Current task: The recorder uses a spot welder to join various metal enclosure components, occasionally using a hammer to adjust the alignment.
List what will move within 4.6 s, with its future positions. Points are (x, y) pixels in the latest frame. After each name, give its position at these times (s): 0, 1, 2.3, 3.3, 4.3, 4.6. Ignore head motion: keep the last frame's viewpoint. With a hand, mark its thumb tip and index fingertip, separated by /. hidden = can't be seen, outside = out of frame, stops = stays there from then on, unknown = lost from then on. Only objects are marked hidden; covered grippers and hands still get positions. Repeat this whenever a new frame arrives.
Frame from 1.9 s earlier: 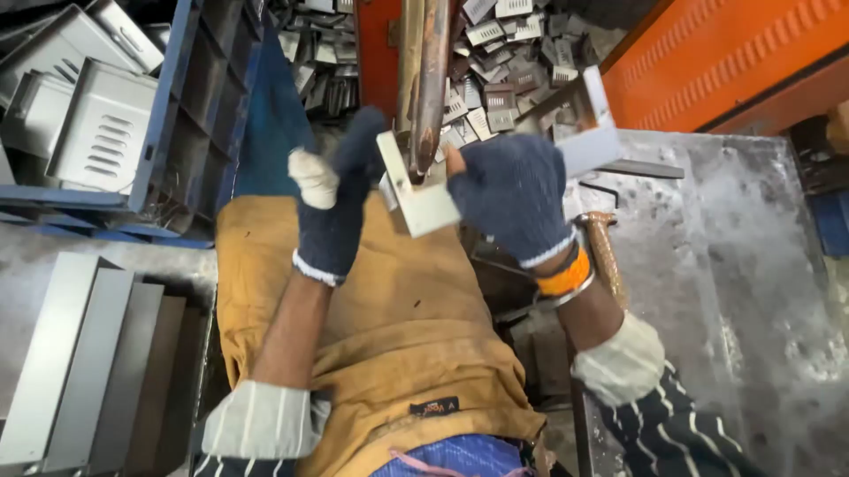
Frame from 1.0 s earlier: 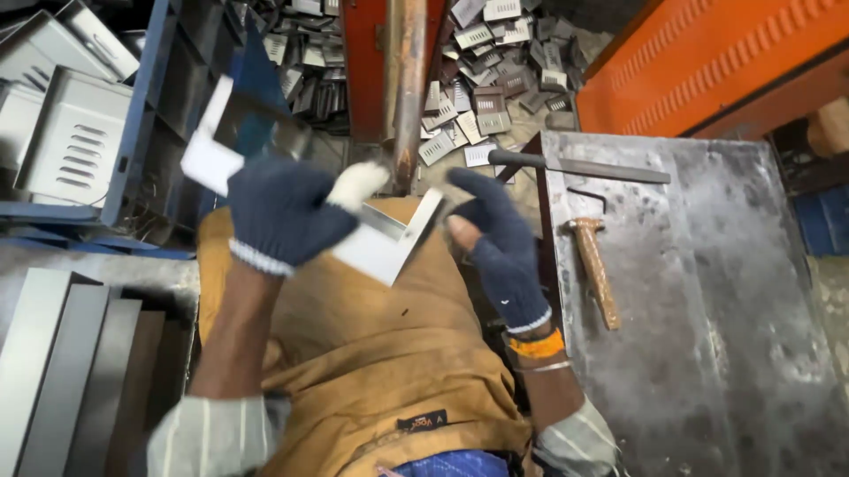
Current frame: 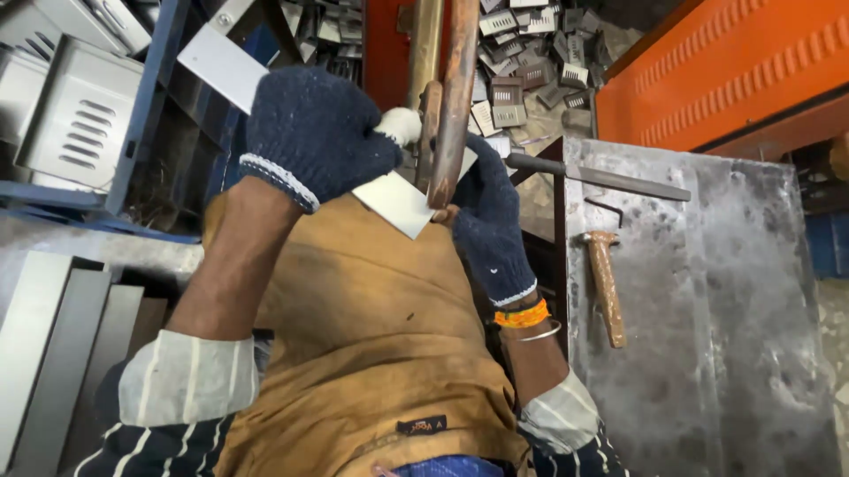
grey metal enclosure with louvered end: (332, 152) (373, 274) (685, 304) stops
grey bent metal enclosure body: (29, 342) (29, 342) (29, 342) (281, 205) (618, 153) (561, 176)
louvered metal end panel: (80, 117) (80, 117) (80, 117) (86, 131) (257, 244) (337, 234)
left hand: (394, 143)/(358, 134) (429, 252)/(398, 261) (310, 243)/(299, 231) outside (153, 204)/(249, 178) (288, 223)/(380, 216)
right hand: (426, 212)/(459, 137) (503, 218)/(469, 219) (362, 280)/(349, 269) (299, 273)/(330, 239) (608, 242)/(600, 178) (576, 222)/(564, 191)

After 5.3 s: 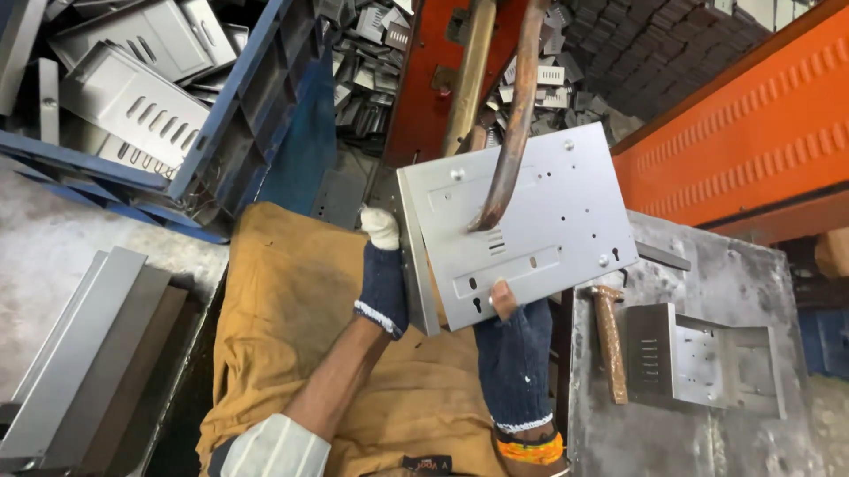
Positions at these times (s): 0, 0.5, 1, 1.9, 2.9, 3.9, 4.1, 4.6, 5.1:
grey bent metal enclosure body: (517, 225) (511, 214) (537, 165) (548, 147) (529, 221) (560, 175) (562, 175) (571, 171) (542, 151)
louvered metal end panel: (414, 258) (403, 239) (431, 180) (438, 145) (452, 308) (500, 278) (504, 279) (524, 277) hidden
left hand: (378, 220)/(411, 213) (428, 254)/(381, 202) (416, 139)/(449, 124) (471, 178)/(433, 101) (377, 201)/(397, 179) (445, 227)/(460, 208) (444, 231)/(457, 211) (458, 244)/(468, 216) (492, 276)/(472, 232)
right hand: (502, 285)/(510, 253) (504, 279)/(515, 242) (516, 218)/(524, 189) (515, 204)/(520, 185) (548, 278)/(543, 241) (582, 223)/(570, 198) (580, 220)/(569, 192) (596, 213)/(582, 185) (582, 184)/(566, 171)

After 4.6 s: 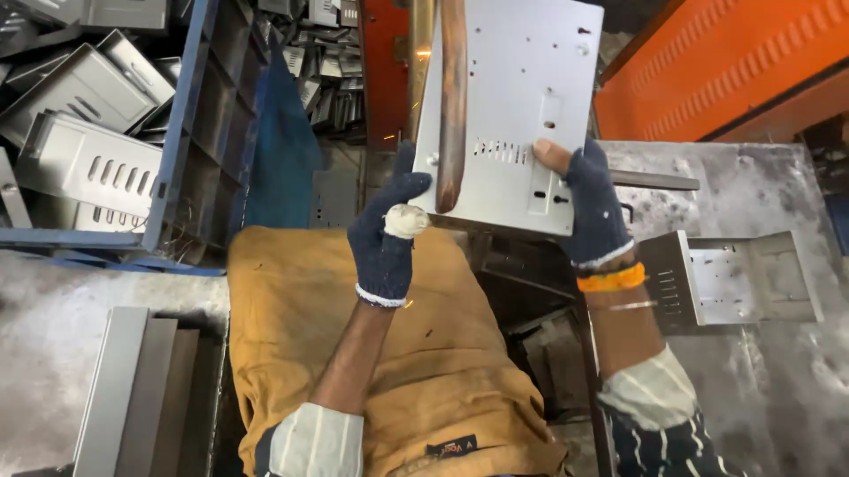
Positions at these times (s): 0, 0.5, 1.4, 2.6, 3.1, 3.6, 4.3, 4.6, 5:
grey bent metal enclosure body: (507, 113) (476, 99) (417, 97) (464, 100) (458, 153) (468, 241) (518, 251) (515, 247) (511, 239)
louvered metal end panel: (491, 231) hidden hidden hidden (420, 236) (453, 311) (514, 303) (512, 297) (506, 288)
hammer with brown handle: (597, 266) (597, 266) (597, 266) (597, 266) (597, 266) (597, 266) (662, 274) (630, 268) (627, 301)
left hand: (416, 215)/(420, 185) (462, 237)/(431, 199) (382, 240)/(338, 178) (432, 238)/(396, 174) (399, 218)/(361, 192) (454, 286)/(461, 273) (511, 255)/(516, 254) (508, 247)/(513, 247) (502, 240)/(509, 239)
right hand: (543, 149)/(527, 123) (525, 122)/(511, 113) (469, 131)/(457, 93) (522, 113)/(503, 96) (493, 187)/(487, 179) (546, 248)/(573, 233) (619, 294)/(661, 260) (591, 280)/(628, 258) (614, 278)/(584, 274)

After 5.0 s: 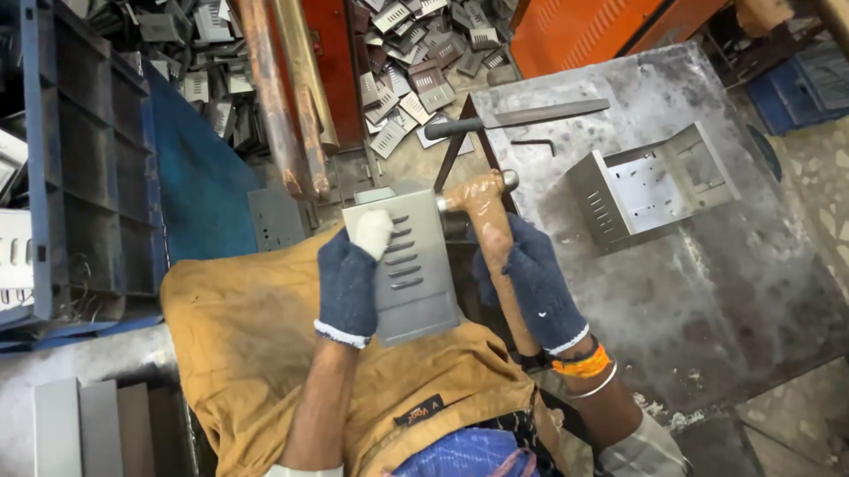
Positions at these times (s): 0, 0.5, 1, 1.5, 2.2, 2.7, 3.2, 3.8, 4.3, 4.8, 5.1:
grey bent metal enclosure body: (395, 219) (403, 217) (386, 252) (375, 175) (370, 153) (370, 154) (365, 150) (367, 152) (368, 153) (368, 149) (370, 167)
louvered metal end panel: (403, 268) (408, 269) (353, 320) (264, 190) (262, 171) (267, 177) (263, 173) (266, 176) (265, 174) (265, 164) (267, 195)
hammer with brown handle: (497, 252) (504, 233) (463, 174) stops
left hand: (382, 223)/(398, 219) (379, 222)/(397, 218) (332, 275)/(345, 280) (288, 221)/(242, 168) (293, 220)/(247, 130) (299, 210)/(254, 135) (288, 208)/(250, 133) (293, 207)/(251, 132) (287, 210)/(255, 133) (294, 196)/(262, 130) (255, 175)/(257, 146)
right hand: (497, 232)/(479, 234) (491, 210)/(486, 204) (445, 191)/(445, 169) (320, 144)/(368, 175) (317, 126)/(360, 157) (316, 128)/(361, 156) (314, 126)/(357, 151) (314, 130)/(355, 154) (313, 133)/(347, 151) (313, 122)/(354, 148) (299, 153)/(343, 176)

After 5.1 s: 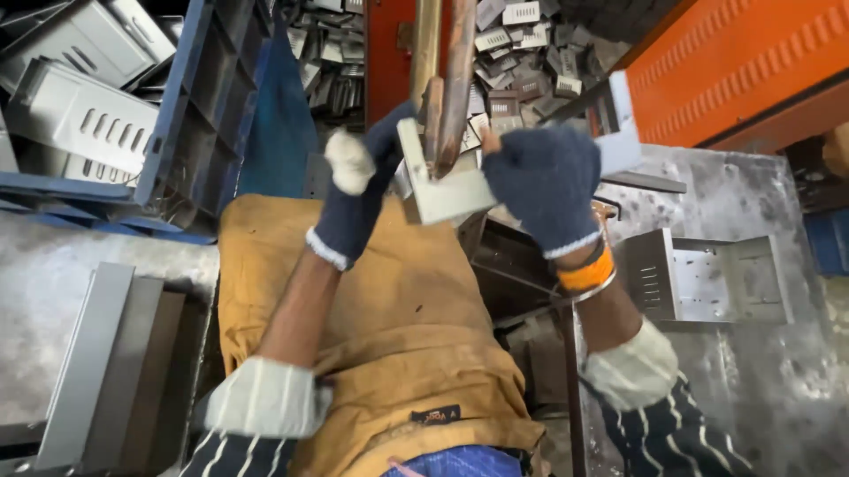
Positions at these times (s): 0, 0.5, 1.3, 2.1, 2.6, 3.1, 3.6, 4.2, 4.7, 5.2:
grey bent metal enclosure body: (517, 166) (417, 263) (375, 125) (367, 109) (365, 110) (361, 162) (738, 255) (747, 268) (720, 265) (720, 265)
grey bent metal enclosure body: (88, 360) (88, 360) (88, 360) (88, 360) (88, 360) (88, 360) hidden hidden (123, 349) (13, 295)
louvered metal end panel: (413, 159) (402, 259) (460, 164) (475, 157) (467, 148) (461, 182) (776, 306) hidden hidden hidden
left hand: (396, 137)/(406, 111) (325, 260)/(323, 255) (410, 136)/(382, 123) (419, 132)/(392, 121) (418, 123)/(398, 112) (413, 168)/(396, 159) (691, 320)/(702, 288) (557, 246)/(549, 230) (223, 275)/(156, 261) (128, 354)/(109, 308)
right hand: (481, 133)/(506, 166) (531, 242)/(511, 245) (450, 190)/(476, 116) (435, 195)/(469, 118) (459, 157)/(471, 105) (487, 166)/(477, 137) (843, 261)/(786, 281) (720, 284)/(717, 300) (315, 294)/(319, 281) (166, 325)/(95, 276)

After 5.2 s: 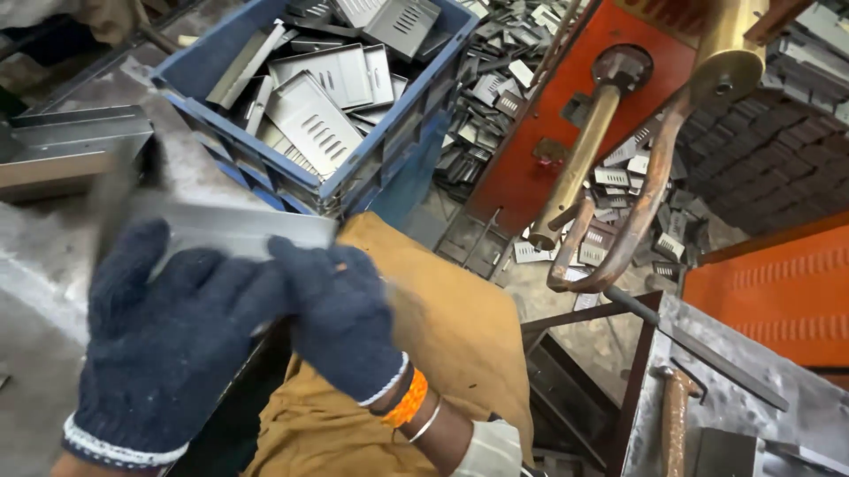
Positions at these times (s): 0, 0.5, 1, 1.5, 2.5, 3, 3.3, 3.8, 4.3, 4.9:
grey bent metal enclosure body: (219, 232) (467, 271) (464, 257) (838, 316) (661, 319) (692, 290) (686, 251) (679, 240) (700, 251) (708, 293)
louvered metal end panel: (313, 125) (334, 120) (333, 131) (404, 231) (507, 311) (527, 273) (547, 223) (547, 199) (549, 211) (559, 335)
left hand: (260, 316)/(272, 275) (321, 128)/(325, 131) (306, 138)/(314, 120) (409, 177)/(438, 182) (499, 261)/(522, 280) (561, 300)/(535, 241) (558, 238)/(548, 202) (537, 209)/(555, 195) (546, 225)/(557, 202) (538, 260)/(561, 239)
right hand: (291, 305)/(277, 245) (480, 328)/(508, 310) (460, 314)/(494, 314) (696, 343)/(715, 328) (601, 360)/(618, 334) (637, 336)/(639, 308) (649, 286)/(645, 266) (641, 271)/(618, 281) (643, 289)/(652, 270) (680, 336)/(665, 299)

